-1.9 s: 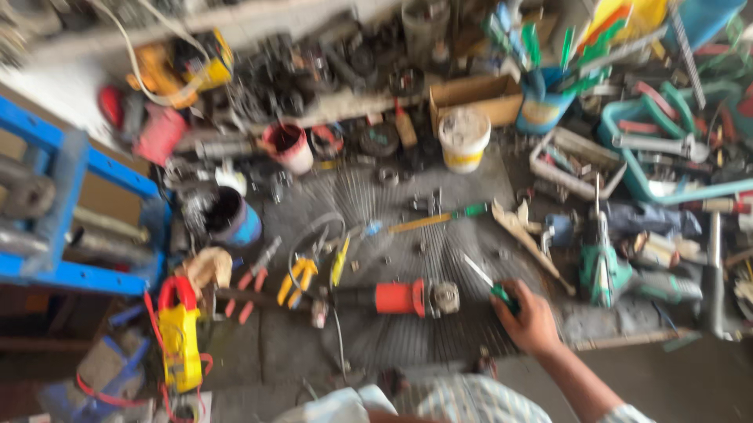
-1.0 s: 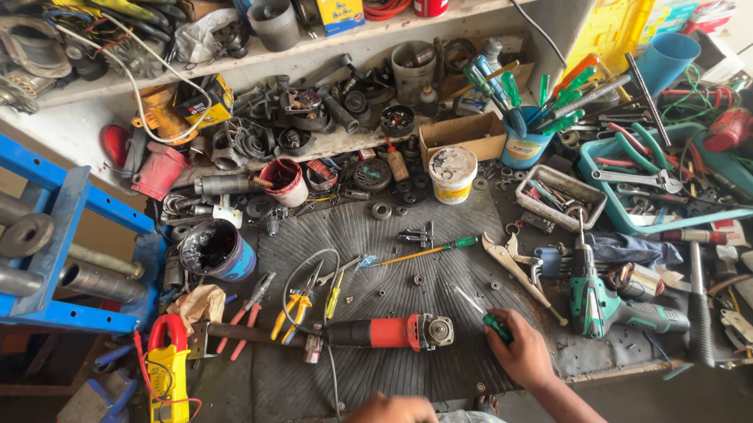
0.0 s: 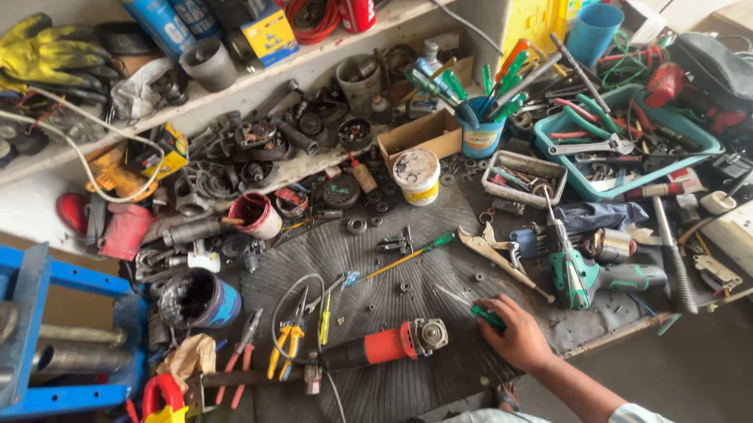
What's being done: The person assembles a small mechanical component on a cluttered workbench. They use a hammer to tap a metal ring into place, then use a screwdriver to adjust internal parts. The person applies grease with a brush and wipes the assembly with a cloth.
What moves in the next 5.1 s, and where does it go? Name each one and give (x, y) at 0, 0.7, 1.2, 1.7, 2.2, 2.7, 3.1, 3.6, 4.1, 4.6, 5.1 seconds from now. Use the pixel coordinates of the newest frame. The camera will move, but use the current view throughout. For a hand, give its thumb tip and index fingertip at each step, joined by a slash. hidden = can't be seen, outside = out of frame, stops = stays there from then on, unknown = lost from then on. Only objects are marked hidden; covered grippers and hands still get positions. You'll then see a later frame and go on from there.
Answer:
green-handled screwdriver: (476, 309) (453, 271) (434, 279) (427, 277) (425, 284) (427, 286) (429, 282) (419, 288) (431, 278) (427, 275) (401, 281)
round metal grinder gear head: (432, 335) (432, 333) (428, 317) stops
red and black angle grinder: (381, 347) (365, 352) (357, 348) (361, 344) (358, 346) (363, 346) (363, 344) (363, 346) (364, 345) (358, 346) (351, 348)
right hand: (480, 322)/(477, 303) (457, 278)/(450, 270) (440, 263)/(431, 281) (429, 259)/(421, 276) (427, 267)/(419, 286) (424, 304)/(417, 290) (432, 301)/(429, 289) (425, 309)/(428, 293) (427, 305)/(422, 289) (424, 295)/(419, 286) (440, 307)/(431, 296)

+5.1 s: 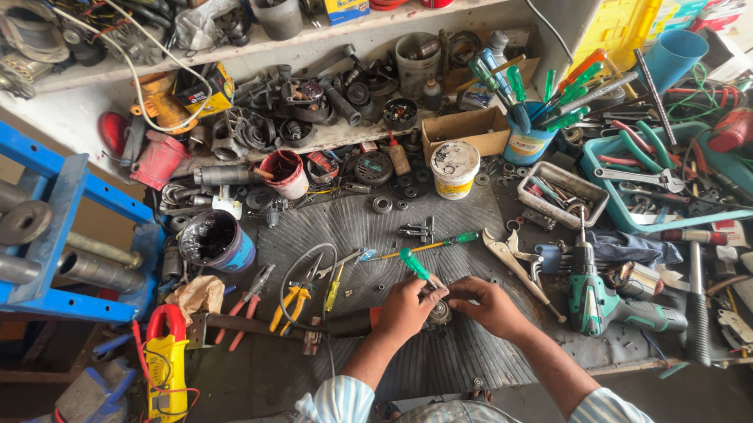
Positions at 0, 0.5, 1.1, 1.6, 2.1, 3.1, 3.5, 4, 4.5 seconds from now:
green-handled screwdriver: (419, 269) (393, 269) (348, 285) (362, 274) (399, 269) (424, 281) (425, 278) (423, 279) (430, 273)
red and black angle grinder: (373, 320) (355, 324) stops
left hand: (446, 292)/(440, 286) (429, 280)/(422, 277) (384, 276)/(386, 272) (396, 275)/(394, 266) (420, 292)/(416, 286) (425, 301)/(425, 291) (424, 299)/(427, 290) (424, 299)/(425, 294) (431, 316)/(430, 289)
right hand: (451, 303)/(444, 290) (449, 303)/(444, 296) (425, 259)/(425, 251) (405, 245)/(398, 239) (456, 282)/(452, 273) (421, 296)/(414, 269) (424, 297)/(419, 286) (421, 299)/(415, 283) (428, 294)/(426, 282)

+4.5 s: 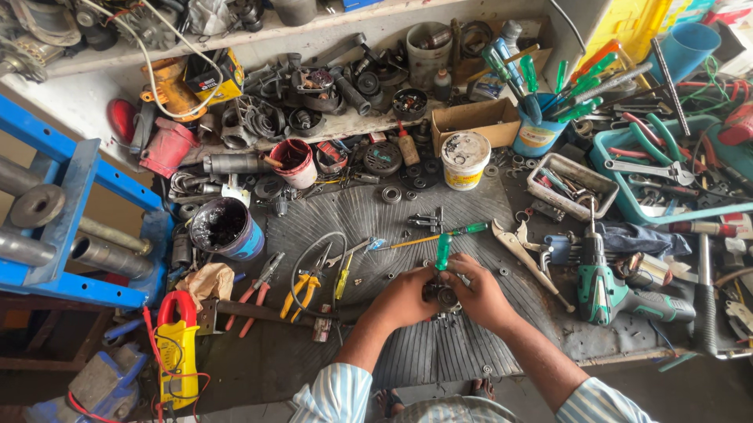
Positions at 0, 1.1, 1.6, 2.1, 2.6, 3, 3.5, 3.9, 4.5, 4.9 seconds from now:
green-handled screwdriver: (442, 258) (505, 269) (495, 283) (486, 285) (458, 297) (464, 288) (465, 290) (472, 285) (460, 283) (457, 283)
red and black angle grinder: (367, 311) (396, 306) stops
left hand: (443, 301)/(442, 275) (436, 295)/(435, 288) (435, 295)/(434, 287) (435, 289)/(439, 286) (462, 311)/(462, 293) (463, 306)/(458, 291) (462, 310)/(466, 298) (468, 308)/(465, 293) stops
right hand: (440, 279)/(438, 268) (490, 284)/(493, 262) (480, 299)/(480, 275) (474, 300)/(472, 277) (463, 310)/(458, 291) (459, 307)/(462, 290) (463, 305)/(460, 291) (461, 302)/(454, 293) (456, 301)/(451, 283) (467, 295)/(461, 280)

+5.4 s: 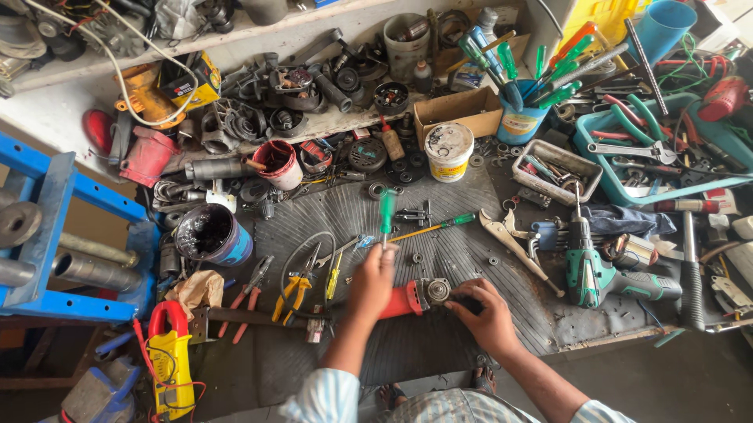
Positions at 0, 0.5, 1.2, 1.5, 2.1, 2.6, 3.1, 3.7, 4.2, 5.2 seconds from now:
green-handled screwdriver: (386, 223) (385, 260) (385, 260) (385, 260) (385, 260) (393, 252) (395, 256) (393, 259) (404, 269) (415, 273)
red and black angle grinder: (394, 301) (394, 301) (394, 301) (394, 301) (394, 301) (380, 309) (382, 308) (395, 306) (358, 316) (406, 322)
left hand: (390, 255)/(394, 255) (419, 281)/(417, 273) (426, 285)/(423, 280) (425, 283)/(423, 279) (422, 272)/(422, 263) (405, 248)/(401, 243) (395, 251)/(385, 247) (404, 268)/(385, 235) (419, 275)/(401, 248) (417, 270)/(411, 244)
right hand: (449, 307)/(456, 294) (452, 305)/(451, 295) (450, 307)/(455, 295) (452, 303)/(453, 295) (422, 275)/(423, 264) (427, 276)/(426, 264) (423, 288)/(429, 278) (429, 311)/(429, 281) (428, 312)/(429, 279) (431, 300)/(432, 277)

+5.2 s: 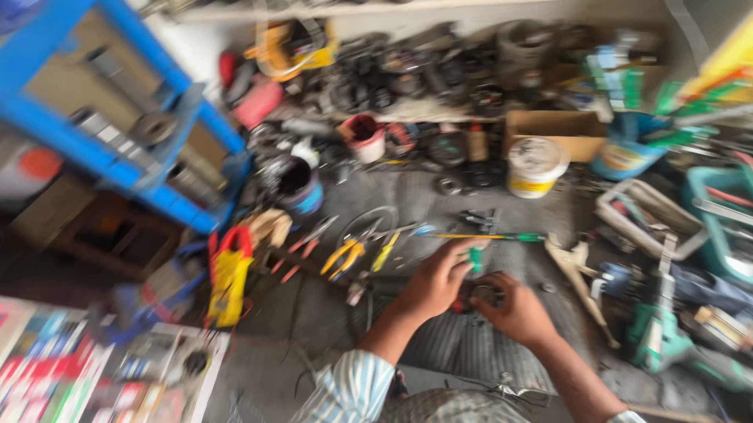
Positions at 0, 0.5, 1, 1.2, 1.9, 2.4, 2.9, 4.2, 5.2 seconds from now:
green-handled screwdriver: (475, 261) (476, 246) (500, 252) (502, 251) (473, 244) (459, 250) (434, 239) (410, 225) (410, 225)
round metal grinder gear head: (485, 295) hidden hidden hidden (470, 283) (467, 278) hidden (472, 295) (481, 297)
red and black angle grinder: (453, 303) (396, 286) (410, 286) (407, 289) (414, 288) (401, 284) (432, 293) stops
left hand: (470, 267)/(472, 240) (488, 265)/(483, 235) (497, 276)/(495, 254) (485, 274)/(488, 259) (488, 277)/(469, 260) (469, 271)/(473, 262) (413, 256)/(415, 247) (413, 256)/(405, 252) (441, 268)/(429, 271)
right hand: (473, 303)/(479, 282) (466, 284)/(486, 281) (458, 283)/(481, 272) (455, 281)/(480, 274) (449, 279)/(473, 274) (446, 282)/(469, 270) (447, 281)/(468, 271) (408, 217)/(418, 210) (448, 300)/(441, 273)

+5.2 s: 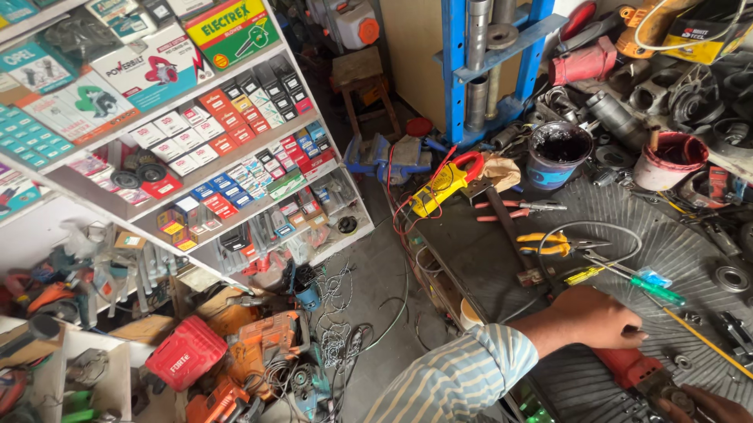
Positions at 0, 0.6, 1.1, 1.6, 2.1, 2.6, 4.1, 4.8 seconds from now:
round metal grinder gear head: (680, 407) (671, 404) (635, 366) (601, 330) (621, 370) outside outside outside
left hand: (658, 342)/(634, 332) (658, 342)/(636, 330) (629, 331)/(639, 318) (584, 357)/(634, 317) (610, 391)/(637, 352) outside/(684, 411) outside outside
right hand: (630, 373)/(646, 347) (620, 352)/(639, 341) (594, 284)/(608, 280) (630, 323)/(638, 311) (639, 399)/(628, 369) outside outside outside

